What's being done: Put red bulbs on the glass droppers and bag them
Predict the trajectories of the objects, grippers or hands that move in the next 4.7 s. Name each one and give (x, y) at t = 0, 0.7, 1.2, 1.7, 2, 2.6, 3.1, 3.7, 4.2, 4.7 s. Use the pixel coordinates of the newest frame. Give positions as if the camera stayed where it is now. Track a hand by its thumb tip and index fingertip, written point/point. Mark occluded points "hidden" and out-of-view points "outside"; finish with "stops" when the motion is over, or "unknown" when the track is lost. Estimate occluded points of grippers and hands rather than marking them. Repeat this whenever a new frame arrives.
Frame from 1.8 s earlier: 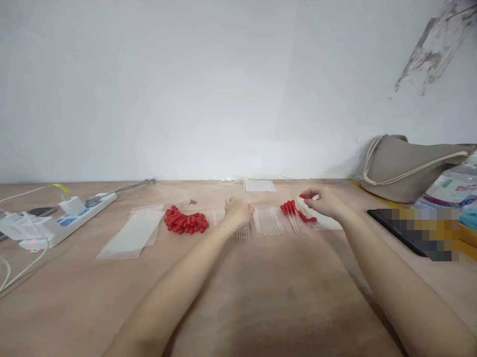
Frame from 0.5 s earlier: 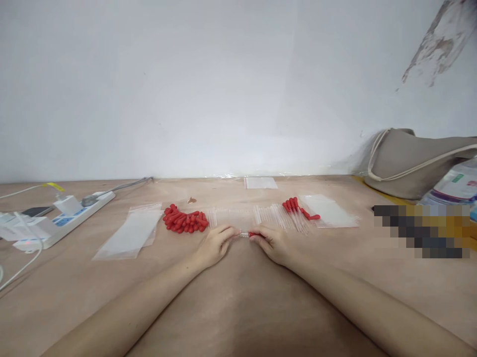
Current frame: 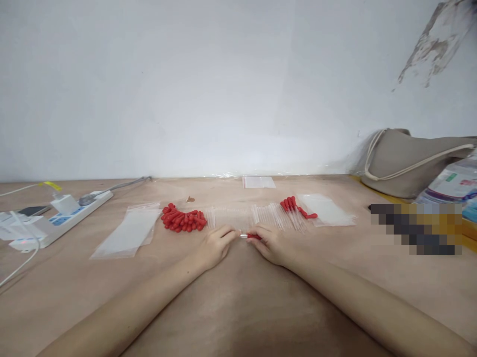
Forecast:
red rubber bulb: (254, 237) (255, 236) (254, 229) (298, 193) (297, 196) (295, 201) stops
clear glass dropper tube: (241, 236) (240, 236) (241, 233) (298, 207) (298, 210) (299, 215) stops
red rubber bulb: (305, 214) (305, 214) (305, 214) (305, 214) (305, 214) (304, 213) (309, 205) (275, 213) (276, 214) (252, 229)
clear glass dropper tube: hidden hidden hidden hidden hidden hidden hidden (256, 217) (252, 205) (238, 229)
left hand: (232, 238)/(243, 235) (234, 240)/(239, 237) (235, 239)/(241, 233) (236, 238)/(240, 234) (235, 238)/(238, 235) (236, 238)/(237, 237) (231, 230)/(231, 231) (260, 212)/(250, 210) (247, 211)/(244, 212) (228, 231)/(232, 229)
right hand: (250, 238)/(245, 238) (251, 239)/(249, 239) (249, 235)/(245, 229) (295, 194)/(294, 187) (292, 196)/(294, 191) (298, 207)/(308, 216) (307, 200)/(312, 208) (277, 217)/(276, 211) (276, 217)/(273, 215) (256, 232)/(247, 229)

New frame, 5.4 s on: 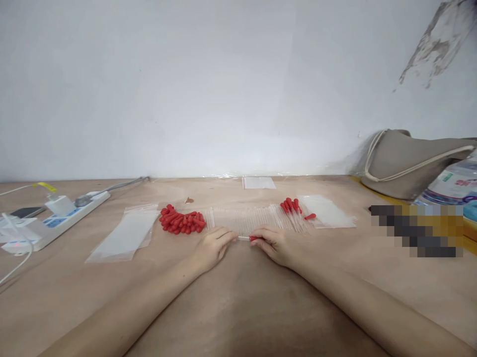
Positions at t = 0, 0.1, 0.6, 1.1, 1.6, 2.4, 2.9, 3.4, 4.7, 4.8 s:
red rubber bulb: (255, 238) (254, 240) (256, 240) (254, 241) (256, 238) (287, 195) (302, 204) (303, 203) hidden hidden
clear glass dropper tube: (242, 238) (242, 239) (243, 240) (243, 241) (243, 239) (268, 211) (307, 220) (308, 220) hidden hidden
red rubber bulb: (300, 210) (300, 210) (300, 210) (300, 210) (300, 210) hidden hidden hidden hidden (311, 193)
left hand: (232, 239)/(241, 237) (231, 241)/(241, 238) (233, 243)/(241, 239) (233, 244)/(243, 240) (237, 244)/(242, 239) (233, 240)/(239, 226) (235, 242)/(240, 237) (236, 243)/(239, 240) (283, 210)/(269, 210) (279, 207)/(269, 209)
right hand: (254, 240)/(248, 240) (255, 241)/(248, 242) (253, 243)/(250, 243) (251, 246)/(249, 246) (253, 243)/(246, 235) (284, 195)/(281, 191) (297, 203)/(300, 203) (301, 208)/(300, 206) unknown

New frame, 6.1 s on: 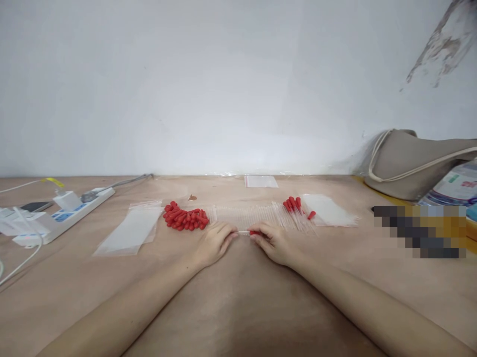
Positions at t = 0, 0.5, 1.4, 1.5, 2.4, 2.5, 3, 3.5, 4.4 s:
red rubber bulb: (254, 232) (255, 237) (253, 236) (255, 233) (297, 189) (309, 185) (297, 202) stops
clear glass dropper tube: (242, 232) (243, 236) (244, 236) (244, 235) (282, 200) (299, 198) (303, 216) stops
red rubber bulb: (312, 215) (312, 215) (312, 215) (312, 215) (312, 215) (312, 215) (312, 215) (310, 216) (315, 184)
clear glass dropper tube: hidden hidden hidden hidden hidden hidden hidden (275, 217) (255, 199)
left hand: (235, 235)/(237, 236) (233, 238)/(241, 240) (239, 239)/(242, 240) (239, 238)/(242, 237) (238, 237)/(242, 227) (239, 237)/(243, 231) (236, 236)/(239, 235) (278, 209)/(269, 209) (250, 205)/(248, 207)
right hand: (254, 237)/(248, 234) (255, 240)/(250, 241) (250, 240)/(245, 237) (251, 238)/(247, 229) (296, 183)/(295, 181) (304, 177)/(304, 181) (296, 195)/(297, 191) (311, 217)/(308, 214) (313, 188)/(310, 185)

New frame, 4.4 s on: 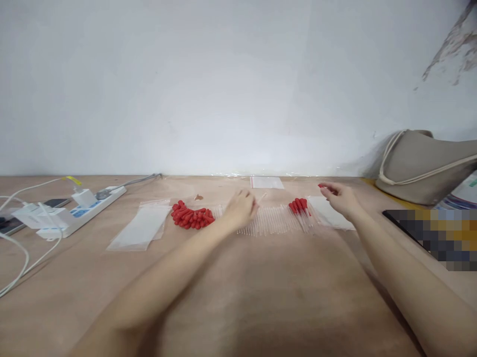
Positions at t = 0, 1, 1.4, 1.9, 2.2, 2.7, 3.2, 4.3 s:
red rubber bulb: (323, 185) (257, 227) (258, 230) (258, 232) (255, 235) (253, 236) (256, 230) (311, 205)
clear glass dropper tube: (260, 199) (245, 227) (246, 231) (247, 232) (246, 234) (245, 234) (245, 232) (317, 221)
left hand: (256, 206)/(254, 207) (230, 232)/(243, 226) (232, 234)/(245, 228) (234, 236)/(248, 230) (234, 237)/(247, 232) (236, 236)/(247, 232) (236, 237)/(245, 231) (234, 226)/(236, 223)
right hand: (320, 190)/(317, 187) (256, 232)/(250, 226) (256, 234)/(251, 233) (254, 237)/(250, 237) (252, 239)/(246, 237) (251, 239)/(244, 236) (253, 234)/(249, 230) (310, 202)/(310, 202)

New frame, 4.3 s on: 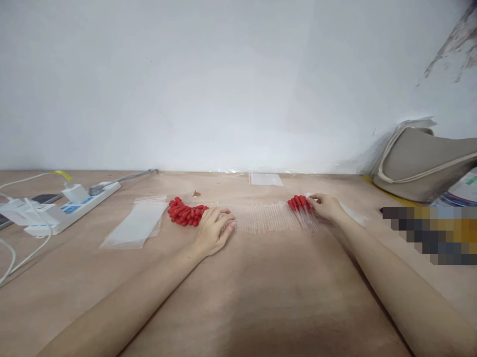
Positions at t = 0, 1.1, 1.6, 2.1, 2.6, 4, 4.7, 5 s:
left hand: (232, 223)/(235, 219) (232, 223)/(233, 220) (229, 219)/(230, 218) (227, 218)/(228, 216) (202, 203)/(201, 205) (240, 223)/(235, 220) (243, 226)/(232, 226) (242, 225)/(238, 219)
right hand: (309, 199)/(309, 199) (291, 216)/(298, 218) unknown

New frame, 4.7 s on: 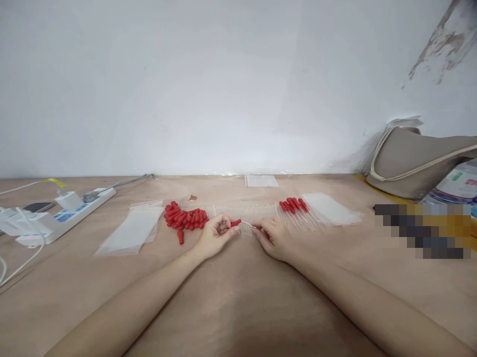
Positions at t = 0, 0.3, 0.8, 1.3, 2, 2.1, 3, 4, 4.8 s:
red rubber bulb: (236, 223) (234, 226) (235, 226) (239, 237) (238, 240) (238, 240) (300, 195) hidden (301, 199)
clear glass dropper tube: (250, 225) (249, 226) (248, 229) (250, 235) (248, 239) (248, 239) (309, 209) hidden hidden
left hand: (239, 229)/(228, 229) (238, 228)/(234, 222) (238, 229)/(242, 227) (242, 238)/(245, 239) (243, 243)/(245, 242) (243, 243)/(246, 242) (239, 238)/(244, 225) (239, 239)/(245, 231) (239, 239)/(244, 235)
right hand: (257, 231)/(251, 228) (255, 233)/(249, 229) (255, 235)/(248, 232) (258, 235)/(252, 236) (252, 238)/(253, 246) (251, 238)/(254, 248) (303, 204)/(310, 209) (293, 206)/(301, 211) (288, 208)/(289, 210)

